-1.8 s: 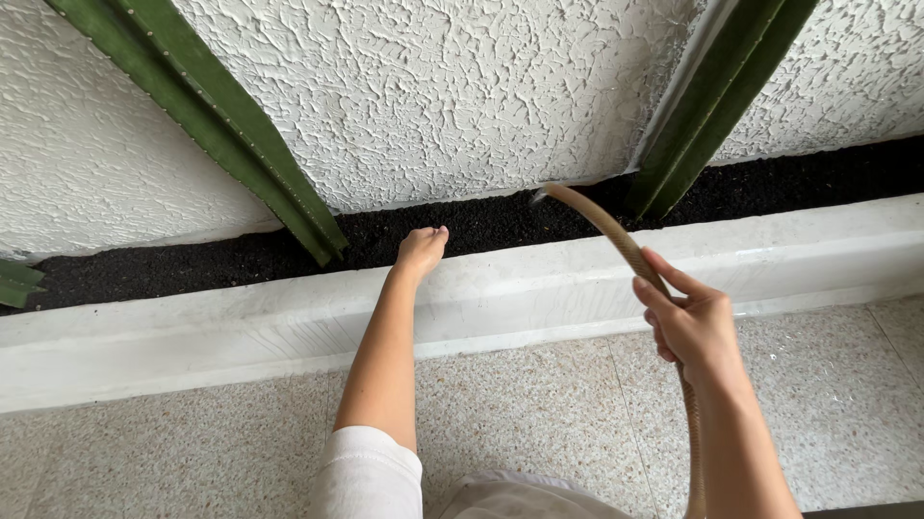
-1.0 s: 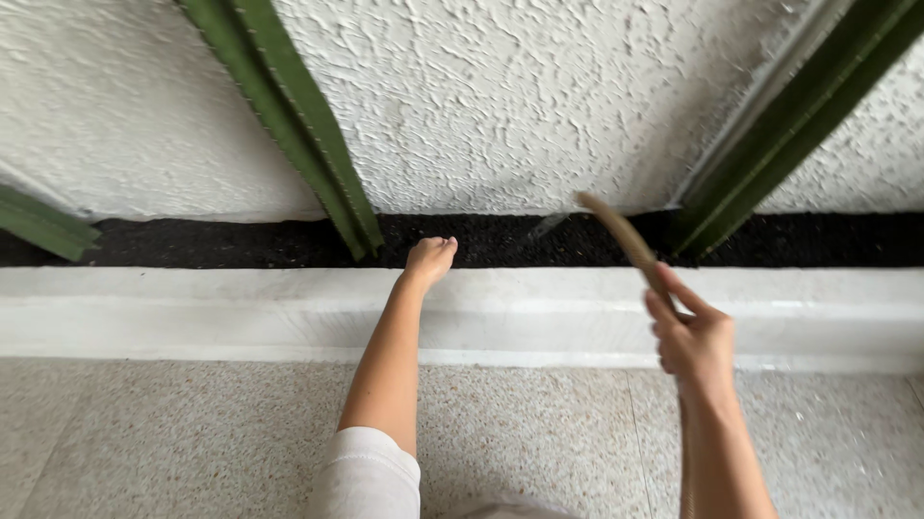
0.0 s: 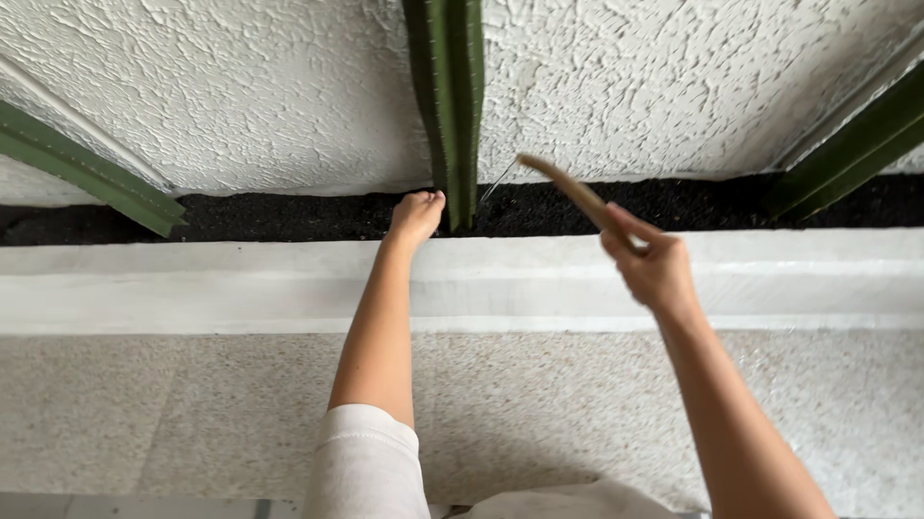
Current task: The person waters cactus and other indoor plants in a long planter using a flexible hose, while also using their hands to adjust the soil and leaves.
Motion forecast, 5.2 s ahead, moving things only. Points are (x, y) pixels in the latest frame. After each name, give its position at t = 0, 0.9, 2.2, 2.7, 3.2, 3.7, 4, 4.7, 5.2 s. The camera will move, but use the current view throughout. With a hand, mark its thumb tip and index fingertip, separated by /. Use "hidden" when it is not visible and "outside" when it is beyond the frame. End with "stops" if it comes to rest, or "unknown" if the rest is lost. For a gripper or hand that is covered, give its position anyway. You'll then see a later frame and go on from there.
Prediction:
tan flexible garden hose: (595, 208) (553, 186) (665, 210) (575, 220) (568, 223) (547, 217) (495, 244) (432, 241) (404, 238)
left hand: (441, 191)/(434, 211) (397, 195)/(392, 214) (422, 244)/(415, 261) (420, 260)/(411, 265) (403, 278)/(396, 281) (401, 280)/(397, 279) (381, 288)/(373, 286) (350, 281)/(327, 269) (374, 250)/(359, 243)
right hand: (605, 237)/(609, 210) (558, 211)/(564, 190) (673, 237)/(677, 214) (591, 253)/(594, 222) (575, 256)/(582, 232) (554, 257)/(562, 233) (512, 282)/(519, 259) (445, 267)/(452, 248) (415, 264)/(425, 246)

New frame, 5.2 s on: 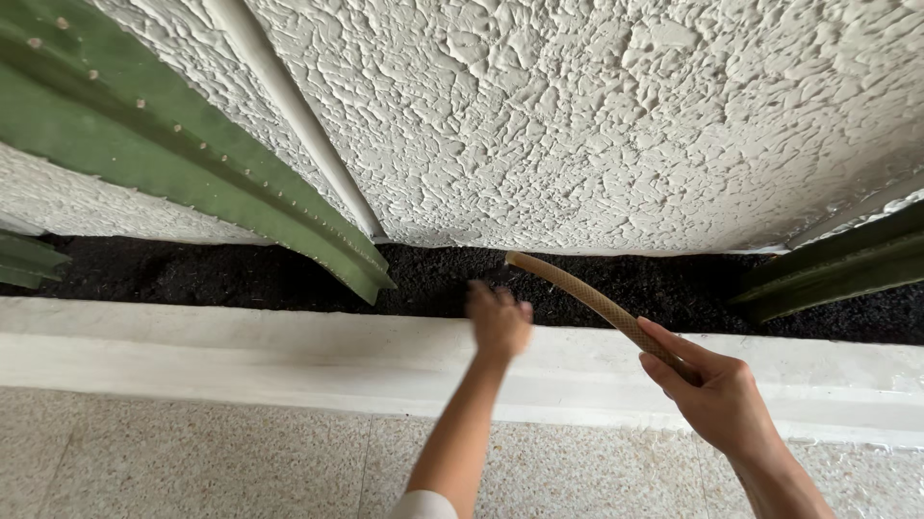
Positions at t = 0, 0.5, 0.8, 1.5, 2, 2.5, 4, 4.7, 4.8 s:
tan flexible garden hose: (618, 316) (532, 312) (485, 316) (574, 343) (597, 357) (586, 365) (526, 365) (426, 303) (409, 298)
left hand: (523, 300)/(496, 285) (430, 269)/(387, 251) (422, 269)/(382, 251) (565, 321)/(581, 293) (491, 293)/(525, 286) (568, 301)/(590, 276) (500, 327)/(528, 303) (349, 297)/(357, 267) (349, 294)/(341, 260)
right hand: (645, 361)/(648, 331) (553, 350)/(558, 320) (501, 358)/(514, 332) (589, 407)/(610, 378) (611, 423)/(628, 397) (598, 432)/(615, 408) (544, 417)/(557, 395) (441, 341)/(455, 316) (424, 330)/(438, 305)

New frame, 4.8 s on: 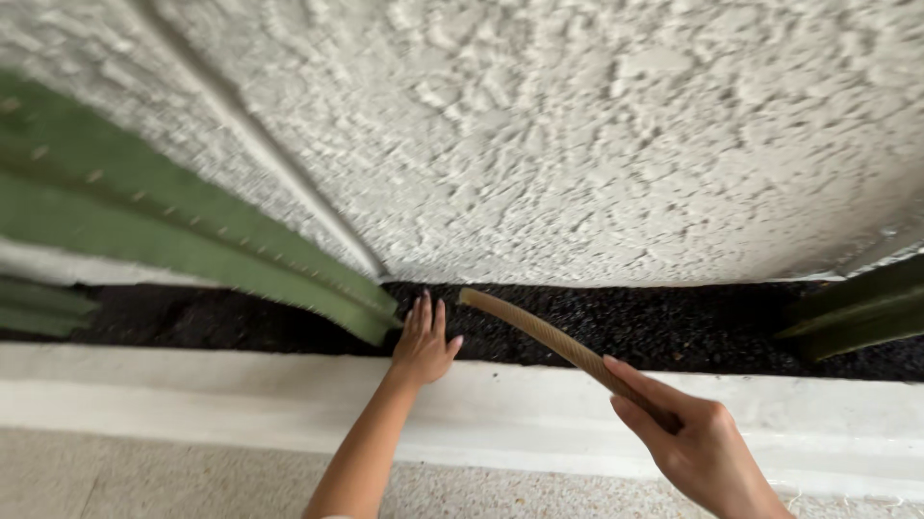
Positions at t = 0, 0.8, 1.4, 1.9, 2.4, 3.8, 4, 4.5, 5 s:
tan flexible garden hose: (583, 358) (919, 411) outside (911, 416) (815, 396) outside outside outside outside
left hand: (460, 336)/(446, 298) (650, 321)/(643, 318) (675, 315)/(670, 313) (616, 336)/(608, 327) (623, 344)/(613, 334) (770, 312)/(767, 318) (779, 284)/(763, 289) (716, 248)/(697, 268) (680, 144)/(649, 127)
right hand: (616, 401)/(621, 366) outside outside outside (878, 460)/(852, 405) outside outside outside outside

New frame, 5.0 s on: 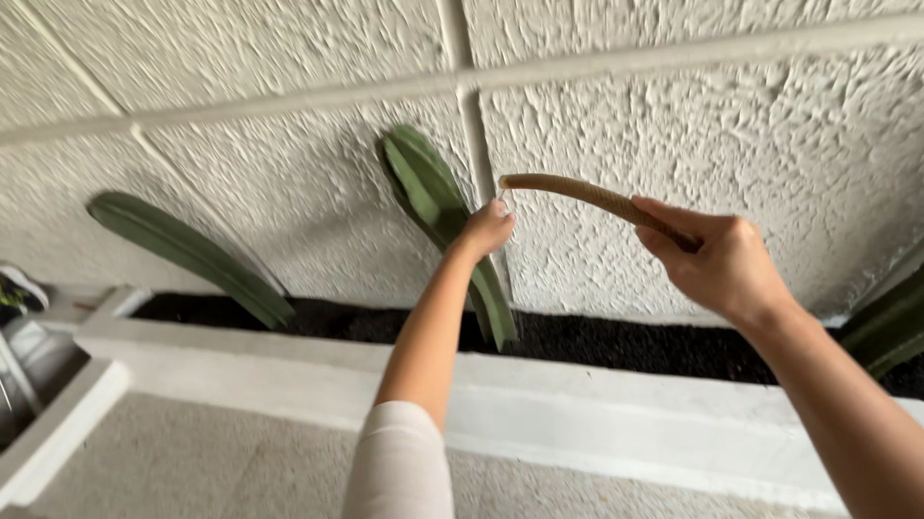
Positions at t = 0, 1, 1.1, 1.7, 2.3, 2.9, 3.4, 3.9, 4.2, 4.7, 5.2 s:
tan flexible garden hose: (614, 203) (523, 89) (511, 83) (516, 87) (523, 74) (523, 69) (555, 127) (576, 236) (558, 254) (573, 280) (596, 291)
left hand: (512, 207)/(503, 199) (393, 133)/(407, 131) (392, 133)/(408, 133) (392, 129)/(405, 143) (387, 116)/(408, 145) (416, 169)/(413, 165) (448, 200)/(423, 201) (505, 293)/(484, 277) (499, 311)/(483, 299) (522, 353)/(512, 349) (576, 353)/(545, 337)
right hand: (647, 239)/(642, 212) (558, 119)/(550, 92) (553, 116)/(544, 89) (553, 118)/(543, 93) (572, 105)/(565, 80) (572, 90)/(566, 71) (594, 153)/(584, 133) (591, 256)/(590, 242) (573, 273)/(573, 259) (585, 297)/(587, 282) (610, 309)/(612, 295)

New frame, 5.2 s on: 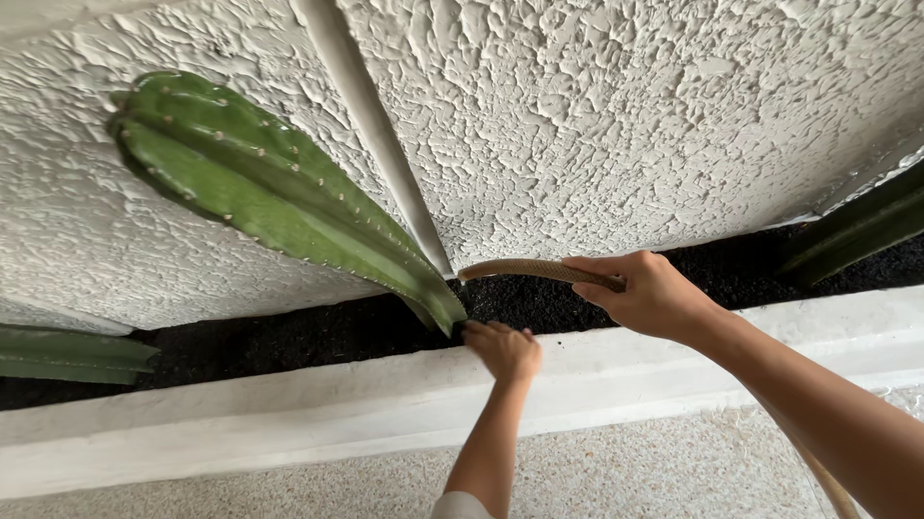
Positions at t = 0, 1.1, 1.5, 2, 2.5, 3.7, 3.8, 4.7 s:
tan flexible garden hose: (549, 270) (555, 285) (571, 282) (581, 280) (570, 284) (498, 299) (506, 297) (580, 266)
left hand: (521, 328)/(480, 318) (506, 303)/(461, 282) (509, 331)/(482, 313) (598, 320)/(590, 306) (478, 295)/(483, 288) (393, 354)/(395, 344) (395, 353)/(395, 342) (506, 264)/(507, 261)
right hand: (575, 293)/(569, 268) (588, 310)/(577, 276) (603, 309)/(593, 277) (616, 304)/(607, 274) (603, 310)/(594, 281) (526, 324)/(518, 293) (532, 321)/(527, 293) (608, 299)/(605, 264)

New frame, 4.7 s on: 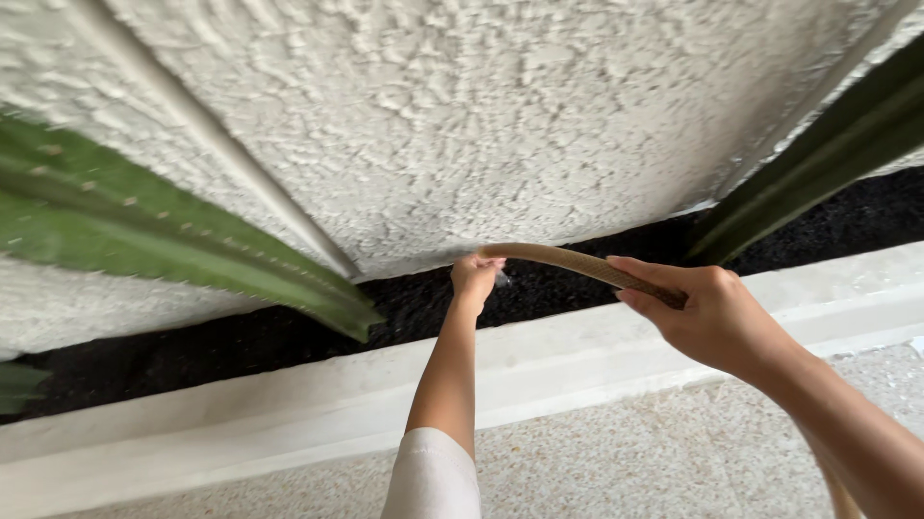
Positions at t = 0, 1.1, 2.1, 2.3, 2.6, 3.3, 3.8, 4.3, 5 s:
tan flexible garden hose: (585, 264) (492, 279) (581, 288) (563, 299) (493, 346) (447, 368) (448, 364) (463, 363) (446, 363)
left hand: (499, 261)/(499, 257) (427, 322)/(444, 292) (446, 261)/(450, 267) (438, 283)/(440, 286) (366, 330)/(371, 319) (369, 365)/(370, 344) (387, 368)/(385, 346) (388, 371)/(382, 349) (380, 367)/(380, 348)
right hand: (618, 299)/(612, 260) (516, 312)/(514, 279) (619, 327)/(608, 285) (601, 343)/(592, 301) (524, 393)/(524, 351) (469, 409)/(473, 373) (477, 400)/(475, 370) (494, 397)/(493, 369) (470, 397)/(471, 369)

